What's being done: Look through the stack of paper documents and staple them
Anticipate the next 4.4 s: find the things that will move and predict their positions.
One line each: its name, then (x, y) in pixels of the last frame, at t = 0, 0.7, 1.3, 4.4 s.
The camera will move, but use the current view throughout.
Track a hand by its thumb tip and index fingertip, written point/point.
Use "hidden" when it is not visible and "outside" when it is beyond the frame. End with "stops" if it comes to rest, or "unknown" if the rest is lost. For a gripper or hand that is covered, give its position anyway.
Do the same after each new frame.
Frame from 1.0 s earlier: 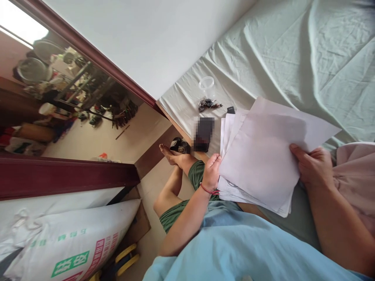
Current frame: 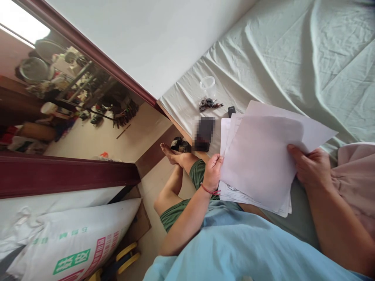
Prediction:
stack of white paper documents: (264, 158) (265, 156) (264, 159) (266, 176)
right hand: (287, 147)/(288, 145) (292, 144)/(293, 145) (290, 147)/(291, 145) (312, 138)/(305, 138)

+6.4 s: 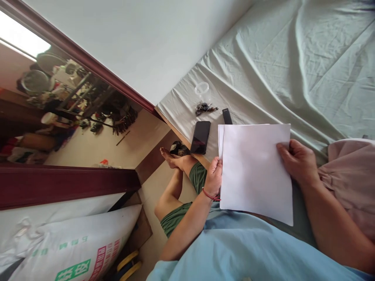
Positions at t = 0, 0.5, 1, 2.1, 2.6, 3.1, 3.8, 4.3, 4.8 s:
right hand: (277, 146)/(284, 154) (276, 146)/(284, 155) (277, 146)/(281, 151) (278, 146)/(278, 144) (283, 144)/(283, 142) unknown

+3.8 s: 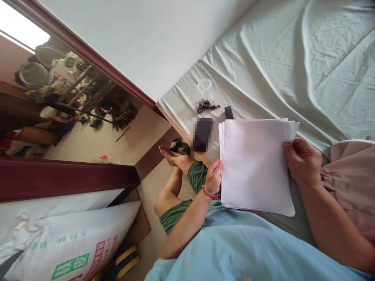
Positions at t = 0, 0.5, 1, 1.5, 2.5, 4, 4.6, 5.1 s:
stack of white paper documents: (257, 165) (257, 166) (258, 166) (259, 166) (261, 166) (262, 166) (268, 160) (258, 170)

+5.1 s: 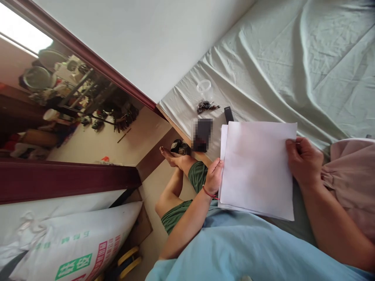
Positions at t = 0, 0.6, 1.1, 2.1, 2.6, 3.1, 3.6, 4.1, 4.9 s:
stack of white paper documents: (258, 169) (256, 170) (256, 170) (252, 174) (252, 176) (254, 175) (255, 174) stops
left hand: (223, 160)/(226, 164) (226, 162)/(225, 170) (227, 162)/(226, 170) (225, 166)/(226, 172) (225, 165)/(226, 170) (228, 142)/(232, 143) (230, 141)/(233, 139) (230, 139)/(232, 139) (231, 139)/(233, 144)
right hand: (287, 142)/(286, 143) (283, 143)/(282, 144) (282, 144)/(281, 144) (288, 144)/(283, 141) (244, 130)/(242, 135) (242, 128)/(235, 130) (242, 127)/(231, 125) (242, 126)/(232, 125) (237, 130)/(228, 129)

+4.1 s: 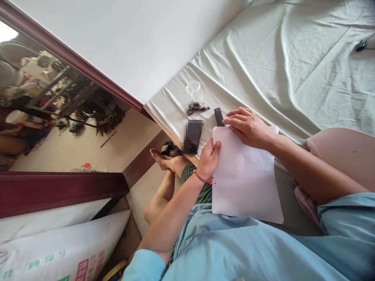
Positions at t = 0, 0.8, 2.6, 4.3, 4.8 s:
stack of white paper documents: (246, 175) (247, 174) (254, 164) (250, 153) (247, 153)

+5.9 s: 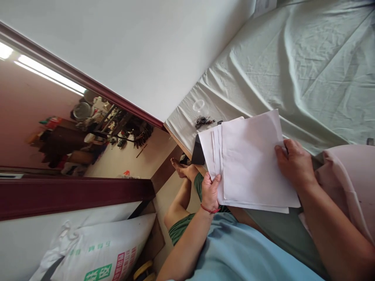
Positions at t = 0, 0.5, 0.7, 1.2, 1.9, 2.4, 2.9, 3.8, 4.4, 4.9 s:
stack of white paper documents: (250, 162) (251, 161) (253, 161) (254, 161) (254, 162) (255, 162) (257, 162) (254, 163) (251, 163) (264, 149)
right hand: (278, 148)/(277, 147) (273, 149)/(273, 149) (275, 147)/(273, 147) (272, 148)/(269, 148) (276, 148)/(275, 148) (277, 147)/(273, 148) (277, 147)/(271, 146) (271, 149)/(265, 146) (271, 149)/(268, 147) (285, 142)/(284, 137)

